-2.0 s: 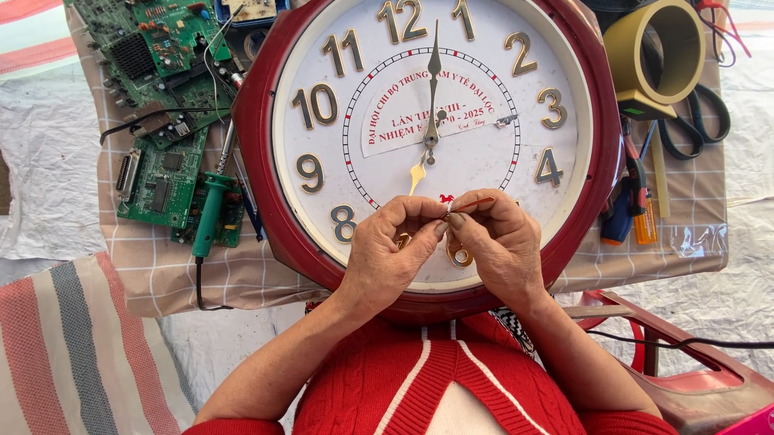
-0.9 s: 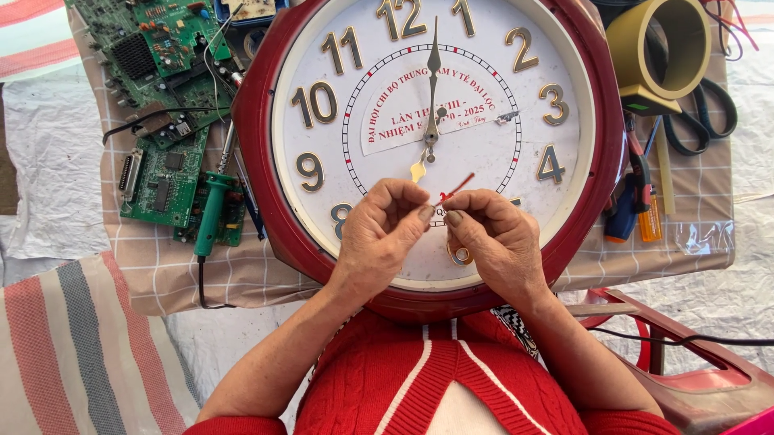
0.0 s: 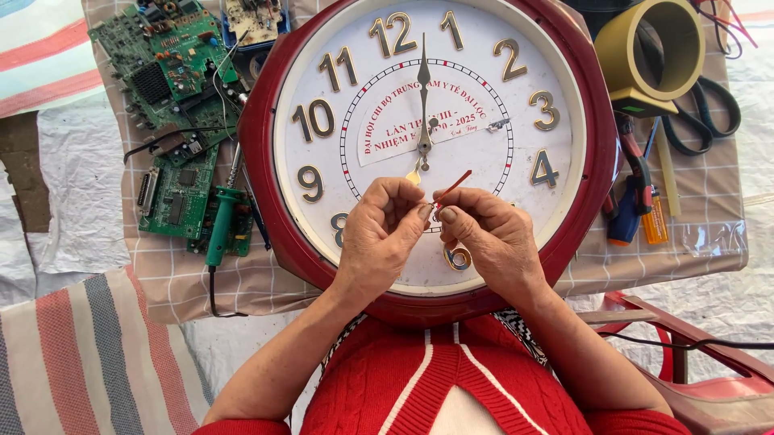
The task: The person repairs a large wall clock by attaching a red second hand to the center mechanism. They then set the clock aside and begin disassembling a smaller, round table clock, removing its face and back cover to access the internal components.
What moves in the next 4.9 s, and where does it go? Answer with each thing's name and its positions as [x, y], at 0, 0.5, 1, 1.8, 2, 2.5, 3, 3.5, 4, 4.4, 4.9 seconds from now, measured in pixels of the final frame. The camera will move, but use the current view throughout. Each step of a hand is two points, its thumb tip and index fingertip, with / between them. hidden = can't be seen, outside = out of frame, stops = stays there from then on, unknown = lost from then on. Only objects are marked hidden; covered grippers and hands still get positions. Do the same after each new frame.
red second hand: [438, 199] [413, 171] [387, 182] [389, 184] [389, 186] [218, 255] [254, 254] [258, 252] [255, 265] stops
left hand: [425, 208]/[422, 196] [399, 186]/[392, 177] [379, 192]/[373, 183] [379, 194]/[373, 185] [380, 197]/[372, 188] [219, 264]/[212, 262] [250, 266]/[247, 260] [252, 264]/[255, 255] [221, 267]/[215, 261] [219, 256]/[209, 255] [224, 267]/[218, 263]
right hand: [447, 210]/[441, 201] [448, 171]/[447, 162] [415, 148]/[442, 134] [452, 144]/[452, 146] [444, 154]/[446, 150] [444, 177]/[449, 175] [442, 183]/[446, 180] [443, 184]/[446, 179] [463, 178]/[467, 173] [532, 169]/[536, 162] [641, 149]/[638, 177]

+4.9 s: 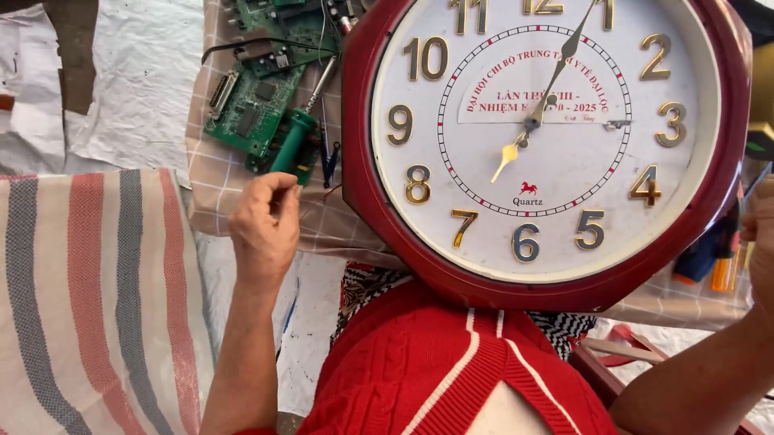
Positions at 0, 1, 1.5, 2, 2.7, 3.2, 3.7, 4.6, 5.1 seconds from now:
yellow ring-shaped clock casing: [762, 97] [762, 97] [762, 97] [762, 97] outside outside outside outside outside
left hand: [295, 189]/[291, 182] [333, 150]/[319, 148] [367, 147]/[355, 142] [387, 148]/[372, 144] [390, 161]/[375, 152] [387, 159]/[373, 153] [368, 161]/[356, 155] [318, 182]/[311, 172] [300, 203]/[294, 194]
right hand: [765, 186]/[749, 215] outside [729, 240]/[733, 244] [640, 244]/[636, 244] [747, 159]/[771, 121] outside outside outside outside

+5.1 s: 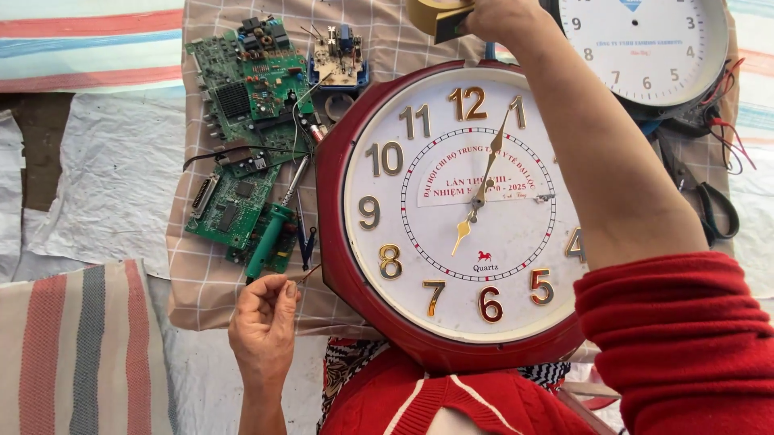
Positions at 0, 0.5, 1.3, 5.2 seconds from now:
large red wall clock: [476, 205] [474, 203] [470, 203] [614, 90]
left hand: [291, 288]/[284, 279] [322, 273]/[306, 251] [341, 259]/[334, 240] [292, 208]/[279, 196]
right hand: [465, 26]/[475, 11] [541, 56]/[564, 50] [633, 231]/[637, 215] [663, 212]/[643, 230]

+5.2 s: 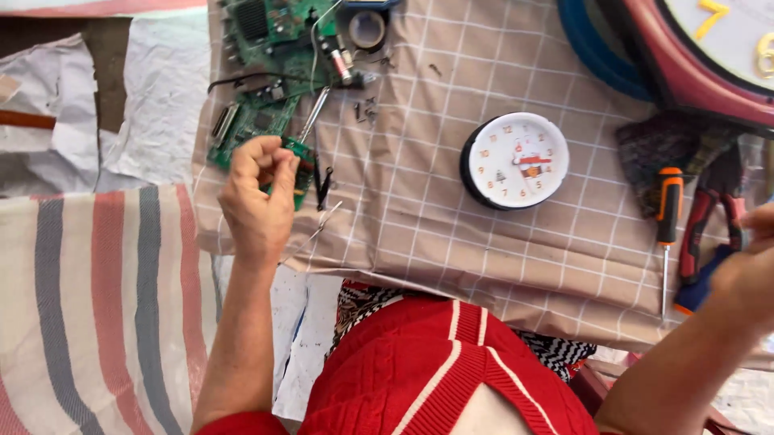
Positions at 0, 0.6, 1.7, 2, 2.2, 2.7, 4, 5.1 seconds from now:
red second hand: [322, 226] [322, 229] hidden hidden outside outside outside outside
yellow ring-shaped clock casing: outside outside outside outside outside outside outside [432, 98]
left hand: [291, 157]/[277, 143] [330, 240]/[317, 222] [345, 148]/[347, 138] outside outside outside outside [423, 150]/[428, 134]
right hand: [762, 203]/[727, 223] [626, 231]/[630, 230] [614, 236]/[618, 229] [616, 239]/[620, 231] [616, 242]/[619, 234] [612, 238]/[619, 231] [607, 222]/[612, 215] [606, 218]/[612, 215]

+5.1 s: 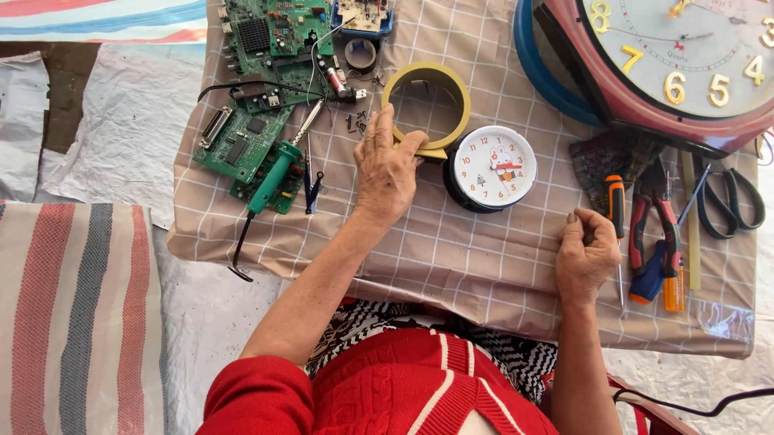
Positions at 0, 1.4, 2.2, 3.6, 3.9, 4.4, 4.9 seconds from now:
yellow ring-shaped clock casing: [426, 108] [429, 90] stops
left hand: [415, 155]/[422, 138] [400, 193]/[402, 187] [476, 198]/[454, 164] [470, 162]/[465, 142] [435, 143]/[432, 140] [462, 162]/[462, 153] [465, 162]/[462, 151]
right hand: [577, 214]/[582, 211] [572, 220]/[578, 215] [554, 127]/[556, 123] [528, 145]/[533, 145] [536, 144]/[539, 143] [536, 149]/[536, 152] [533, 149]/[534, 150]

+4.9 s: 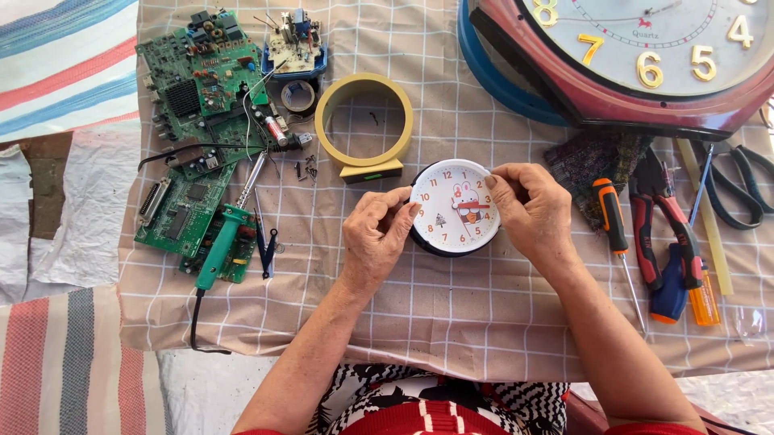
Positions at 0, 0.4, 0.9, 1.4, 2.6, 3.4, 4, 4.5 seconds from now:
yellow ring-shaped clock casing: [363, 123] [363, 123] [363, 123] [363, 123] [363, 123] [374, 129] [310, 139] [308, 160]
clear round clock cover: [456, 204] [456, 207] [455, 207] [453, 209] [460, 201] [495, 164] stops
left hand: [415, 202]/[409, 189] [420, 212]/[410, 197] [421, 226]/[418, 212] [422, 224]/[417, 210] [394, 203]/[389, 188] [333, 135]/[321, 111] [325, 135]/[307, 110] [338, 139]/[329, 101]
right hand: [491, 173]/[493, 173] [488, 176]/[491, 173] [487, 176]/[490, 173] [491, 178]/[491, 177] [503, 191]/[509, 164] [540, 169]/[545, 148] stops

